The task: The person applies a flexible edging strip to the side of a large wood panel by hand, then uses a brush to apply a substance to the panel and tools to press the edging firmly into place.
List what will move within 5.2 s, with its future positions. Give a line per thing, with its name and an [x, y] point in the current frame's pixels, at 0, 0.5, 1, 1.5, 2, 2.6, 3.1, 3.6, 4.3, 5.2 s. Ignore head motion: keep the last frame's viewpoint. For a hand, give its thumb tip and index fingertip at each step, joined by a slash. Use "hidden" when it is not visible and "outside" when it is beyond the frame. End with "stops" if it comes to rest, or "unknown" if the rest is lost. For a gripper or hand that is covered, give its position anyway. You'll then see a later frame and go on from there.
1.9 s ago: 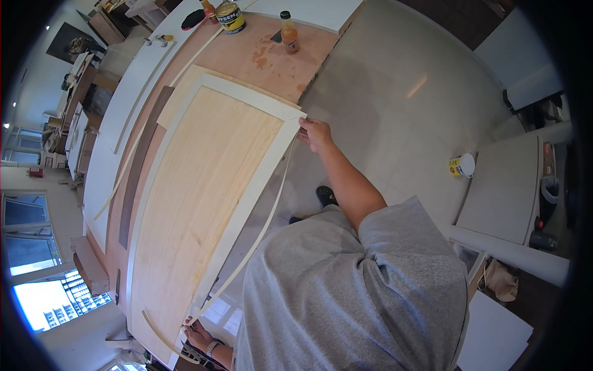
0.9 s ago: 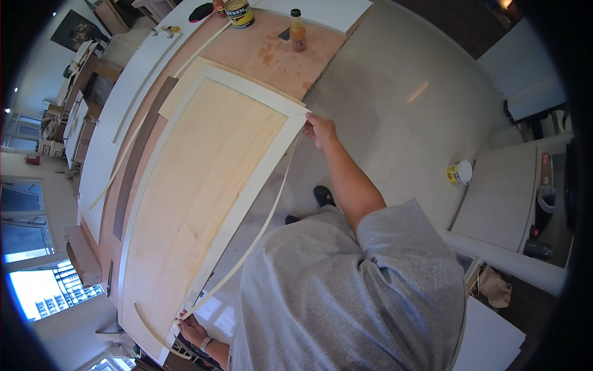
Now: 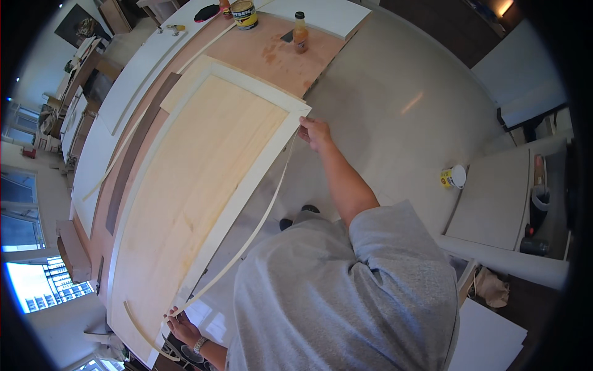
long cream edging strip: [245, 246] [244, 241] [243, 240] [239, 251] [234, 256] [232, 260] [233, 262] [233, 261] [232, 261] [227, 266]
left hand: [169, 318]/[166, 313] [167, 318]/[167, 313] [166, 321]/[168, 316] [172, 322]/[171, 318] [175, 321]/[174, 316] [177, 320]/[174, 315] [179, 319]/[176, 314] stops
right hand: [301, 119]/[300, 119] [299, 120]/[299, 122] [291, 129]/[293, 132] [287, 133]/[289, 136] [283, 139]/[284, 142] [276, 151]/[277, 152] [277, 150]/[278, 150] [287, 134]/[288, 137] [276, 152]/[279, 154] [265, 168]/[268, 170]

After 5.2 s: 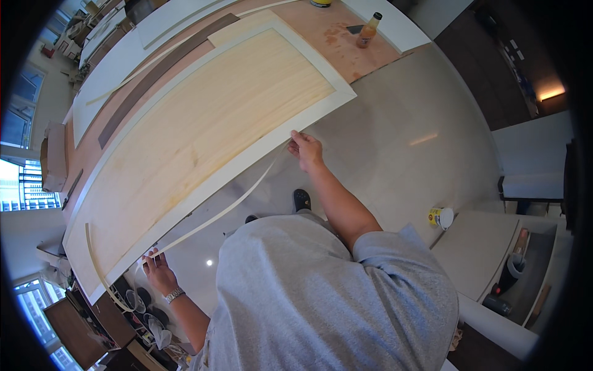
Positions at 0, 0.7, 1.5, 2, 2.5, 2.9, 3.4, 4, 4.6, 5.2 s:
long cream edging strip: [219, 215] [204, 226] [186, 223] [185, 231] [182, 235] [175, 247] [167, 254] stops
left hand: [146, 259]/[146, 254] [131, 279]/[135, 271] [138, 274]/[144, 272] [139, 287]/[143, 281] [142, 290]/[144, 283] [146, 288]/[149, 284] [145, 284]/[150, 281] [143, 284]/[147, 282] stops
right hand: [293, 132]/[294, 136] [294, 133]/[293, 137] [284, 139]/[283, 142] [276, 144]/[277, 147] [256, 157]/[258, 158] [234, 173]/[237, 174] [237, 169]/[239, 171] [236, 171]/[237, 173] [226, 179]/[228, 181] [255, 156]/[256, 157]

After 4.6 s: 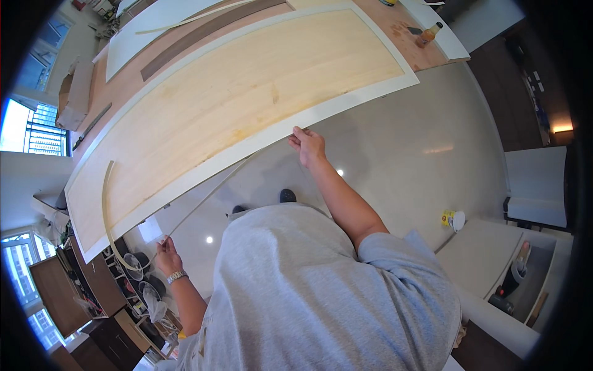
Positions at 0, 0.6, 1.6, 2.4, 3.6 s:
long cream edging strip: [198, 204] [203, 201] [199, 202] [200, 205] [192, 217]
left hand: [157, 244]/[162, 241] [155, 243]/[161, 239] [151, 243]/[157, 240] [154, 245]/[160, 243] [150, 258]/[152, 255]
right hand: [295, 127]/[296, 130] [328, 112]/[326, 114] [371, 101]/[363, 98] [360, 104]/[353, 103] [293, 131]/[292, 134]

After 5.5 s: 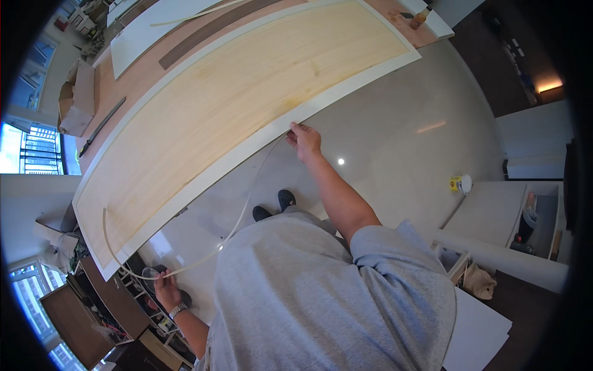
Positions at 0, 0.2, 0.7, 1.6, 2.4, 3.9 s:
long cream edging strip: [239, 221] [241, 218] [231, 222] [198, 224] [192, 235] [174, 243]
left hand: [159, 277]/[158, 274] [157, 280]/[155, 276] [157, 286]/[158, 283] [150, 302]/[146, 300] [146, 306]/[148, 304] [139, 297]/[142, 294]
right hand: [293, 123]/[293, 126] [289, 126]/[289, 129] [279, 134]/[280, 136] [265, 143]/[266, 145] [251, 152]/[253, 153] [223, 174]/[225, 174]

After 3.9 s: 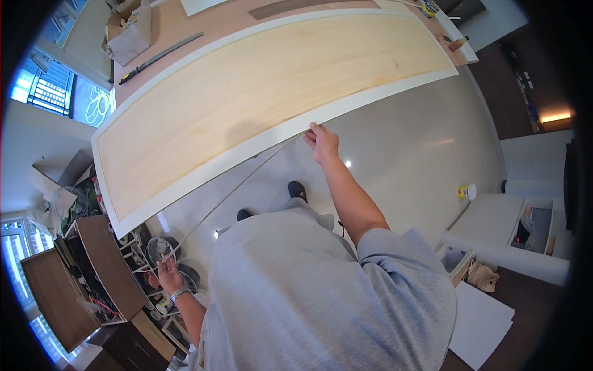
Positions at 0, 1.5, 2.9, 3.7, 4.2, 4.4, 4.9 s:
long cream edging strip: [232, 193] [214, 189] [210, 189] [209, 188] [203, 190] [196, 193] [190, 198]
left hand: [157, 263]/[161, 260] [144, 257]/[149, 252] [138, 250]/[142, 246] [134, 250]/[139, 247] [135, 252]/[138, 250] [136, 255]/[139, 253] [133, 249]/[135, 247]
right hand: [313, 124]/[312, 126] [275, 140]/[275, 142] [259, 149]/[260, 149] [265, 147]/[264, 149] [245, 157]/[246, 159] [242, 159]/[243, 160] [241, 161]/[242, 162]

